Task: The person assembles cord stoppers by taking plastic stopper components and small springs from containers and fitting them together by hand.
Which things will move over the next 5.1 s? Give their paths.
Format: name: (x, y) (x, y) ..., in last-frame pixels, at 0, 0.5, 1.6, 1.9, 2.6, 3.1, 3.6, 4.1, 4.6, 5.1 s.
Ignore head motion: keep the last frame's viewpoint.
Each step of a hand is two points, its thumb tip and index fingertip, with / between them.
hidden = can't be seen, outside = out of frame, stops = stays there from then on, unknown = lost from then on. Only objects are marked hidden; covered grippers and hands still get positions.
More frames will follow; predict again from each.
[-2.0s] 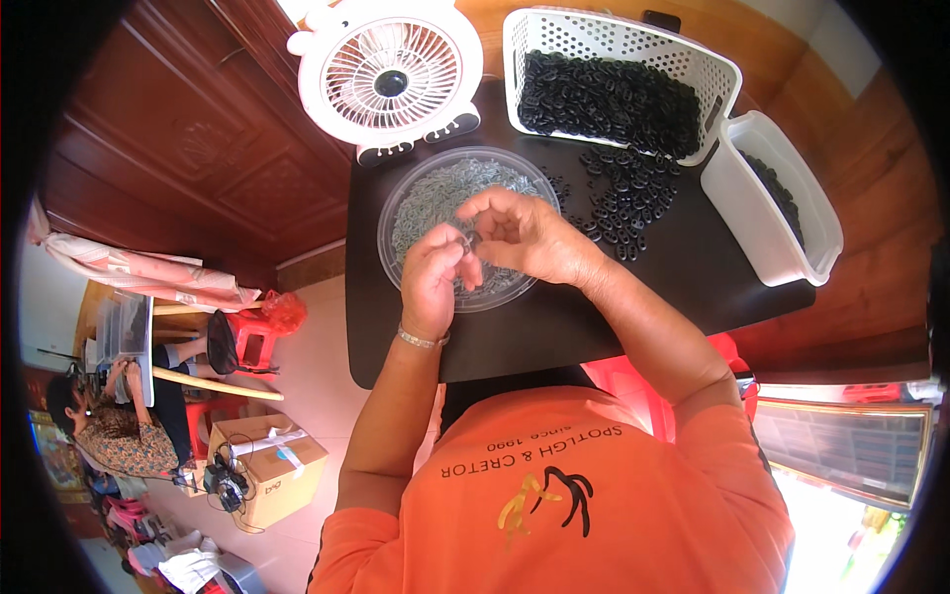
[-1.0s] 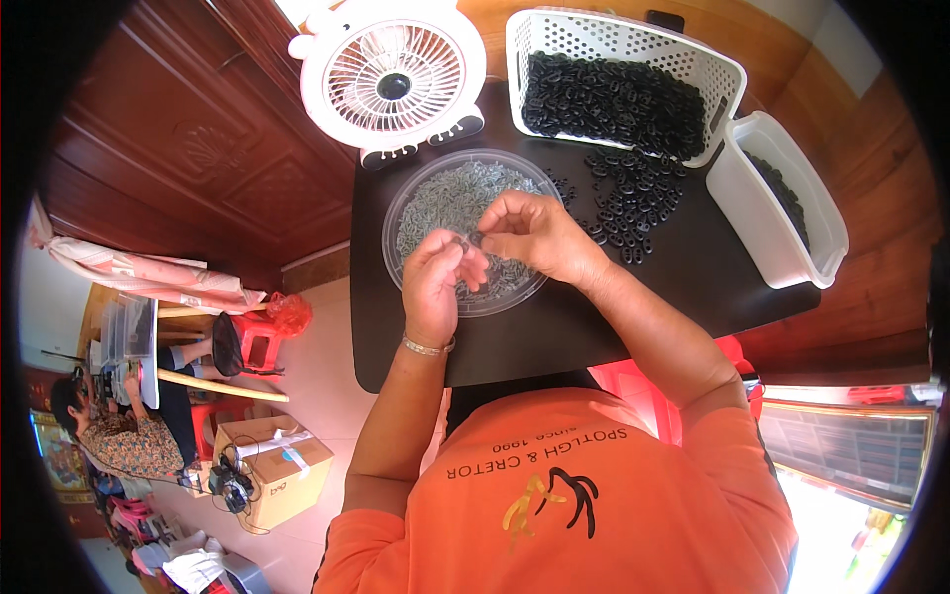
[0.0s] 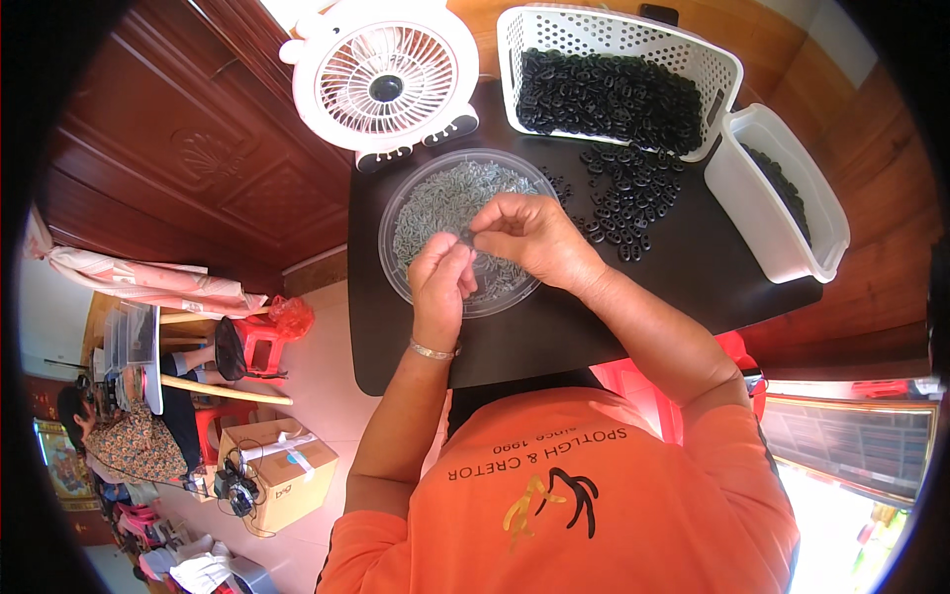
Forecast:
black oval stopper housing: (466, 235) (465, 236) (464, 244) (465, 249) (471, 254) (630, 189) hidden hidden hidden hidden
left hand: (460, 248)/(467, 260) (455, 243)/(466, 249) (449, 240)/(466, 251) (444, 247)/(463, 251) (451, 253)/(468, 266) (441, 251)/(463, 258) (435, 244)/(455, 254) stops
right hand: (480, 243)/(476, 233) (471, 256)/(474, 230) (470, 264)/(465, 233) (474, 269)/(470, 238) (473, 268)/(475, 252) (594, 179)/(608, 156) (691, 164)/(690, 150) (575, 183)/(573, 173) (583, 191)/(582, 183) (583, 188)/(581, 181)

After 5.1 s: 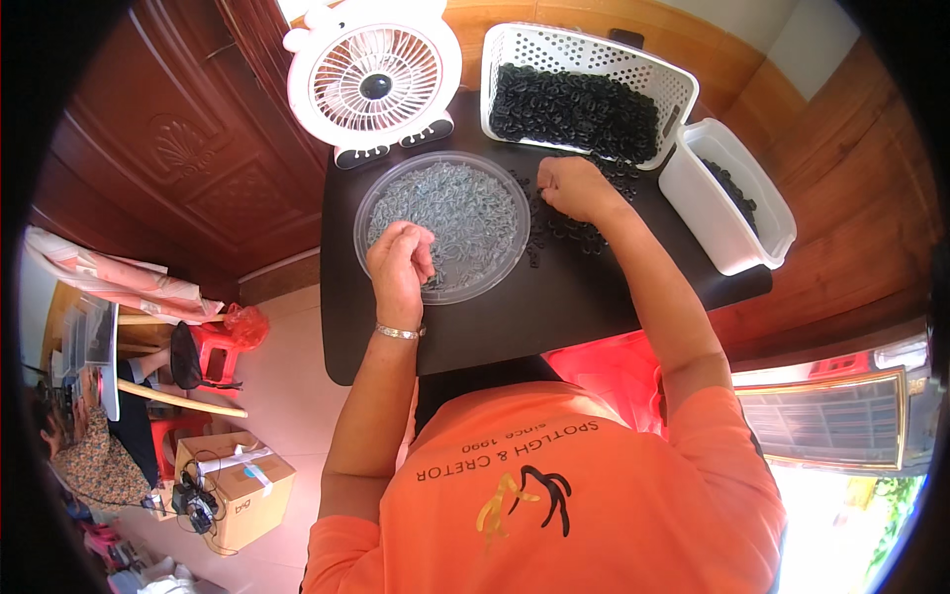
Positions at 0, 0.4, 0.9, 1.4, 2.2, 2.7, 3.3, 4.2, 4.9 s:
small black stopper plunger: hidden (443, 208) (416, 226) (424, 224) (402, 228) (405, 226) (407, 229) (405, 228) (431, 230)
left hand: (413, 233)/(429, 241) (405, 229)/(425, 240) (407, 228)/(422, 234) (416, 229)/(423, 237) (390, 227)/(400, 232) (394, 229)/(404, 232) (395, 229)/(404, 232) (395, 228)/(408, 232) (430, 235)/(436, 246)
right hand: (548, 192)/(546, 185) (459, 216)/(452, 207) (428, 236)/(427, 226) (447, 231)/(438, 222) (463, 269)/(463, 268) (468, 251)/(465, 245) (464, 230)/(459, 227) (461, 244)/(456, 233) (438, 216)/(438, 223)

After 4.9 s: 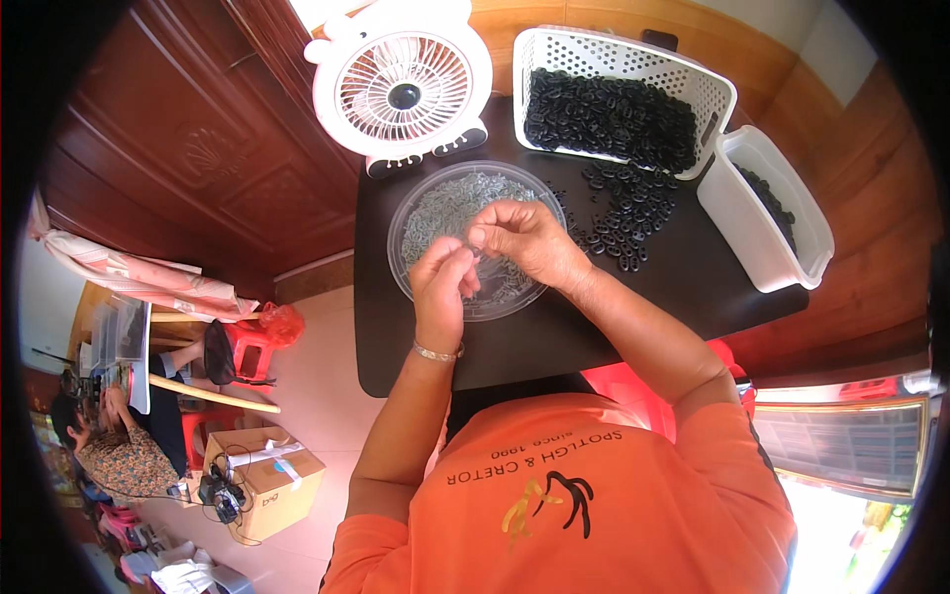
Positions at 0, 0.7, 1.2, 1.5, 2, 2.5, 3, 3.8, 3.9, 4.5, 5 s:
small black stopper plunger: (466, 245) (468, 249) (458, 249) (453, 248) (451, 248) (454, 247) (466, 247) (485, 248) (479, 248) (448, 256) (472, 264)
black oval stopper housing: hidden hidden hidden hidden hidden hidden (595, 176) (472, 224) (467, 228) (454, 240) (475, 257)
left hand: (464, 251)/(471, 261) (467, 252)/(474, 265) (457, 251)/(464, 260) (445, 249)/(455, 257) stops
right hand: (473, 232)/(473, 239) (471, 240)/(479, 248) (485, 227)/(488, 230) (610, 164)/(604, 162) (600, 187)/(596, 180) (595, 187)/(598, 179) (600, 196)/(601, 192) (477, 231)/(474, 222) (471, 235)/(469, 227) (507, 236)/(505, 228) (484, 255)/(476, 249)

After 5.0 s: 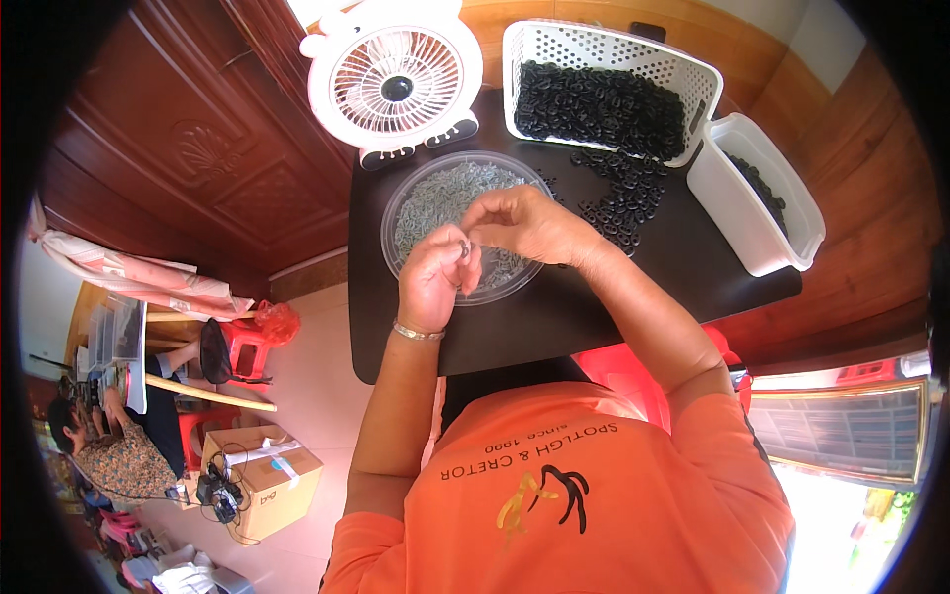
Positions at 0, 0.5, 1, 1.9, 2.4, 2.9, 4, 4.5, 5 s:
small black stopper plunger: (463, 249) (452, 233) (458, 235) (459, 237) (455, 235) (459, 236) (458, 246) hidden hidden
black oval stopper housing: (466, 242) (476, 220) (477, 222) (468, 230) (459, 229) (463, 235) (465, 246) (477, 229) hidden
right hand: (474, 240)/(467, 235) (484, 221)/(481, 212) (483, 225)/(478, 215) (476, 234)/(472, 226) (466, 249)/(466, 224) (467, 255)/(464, 230) (466, 258)/(460, 237) (486, 240)/(485, 220) (749, 131)/(754, 122)

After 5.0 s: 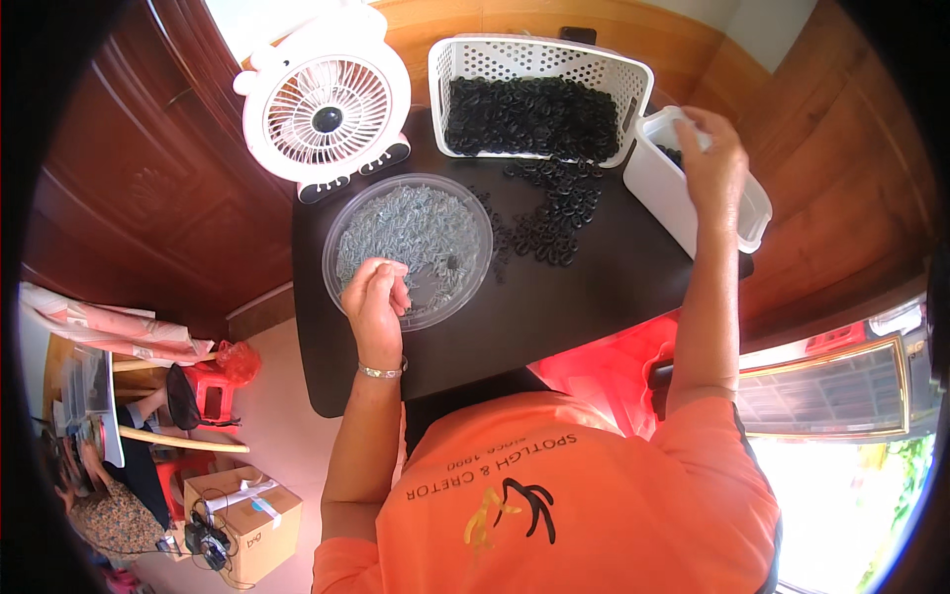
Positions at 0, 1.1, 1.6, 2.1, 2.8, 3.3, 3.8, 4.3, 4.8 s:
small black stopper plunger: (453, 261) (406, 256) (383, 257) (366, 262) (383, 259) (393, 262) stops
left hand: (385, 268)/(403, 275) (397, 260)/(406, 266) (380, 260)/(392, 265) (363, 266)/(373, 266) (380, 266)/(391, 271) (391, 266)/(398, 274) (397, 269)/(405, 279) (401, 272)/(408, 284) (393, 267)/(401, 277)
right hand: (683, 123)/(689, 113) (412, 253)/(423, 256) (396, 252)/(407, 257) (420, 266)/(420, 262) (409, 240)/(423, 256) (406, 256)/(413, 261) (413, 257)/(417, 256) (408, 265)/(416, 263) (512, 154)/(513, 150)

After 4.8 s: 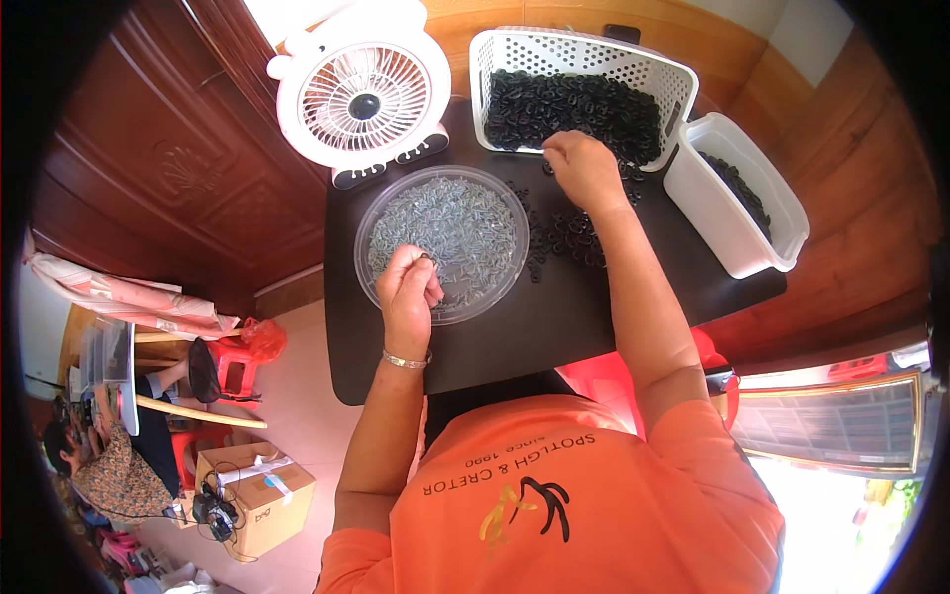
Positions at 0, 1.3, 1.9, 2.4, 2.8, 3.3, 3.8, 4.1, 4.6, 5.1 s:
black oval stopper housing: hidden hidden (546, 187) (433, 244) (426, 249) (423, 252) (427, 255) (434, 244) stops
left hand: (424, 260)/(432, 270) (423, 260)/(431, 271) (419, 262)/(427, 272) (427, 264)/(439, 269) (409, 260)/(420, 263) (403, 261)/(415, 263) (404, 260)/(417, 263) (403, 261)/(416, 264) (417, 263)/(424, 271) (420, 265)/(428, 273)
right hand: (550, 152)/(551, 148) (558, 188)/(555, 184) (559, 191)/(554, 186) (442, 237)/(436, 230) (439, 248)/(428, 239) (438, 257)/(427, 247) (439, 261)/(431, 251) (443, 247)/(434, 236) stops

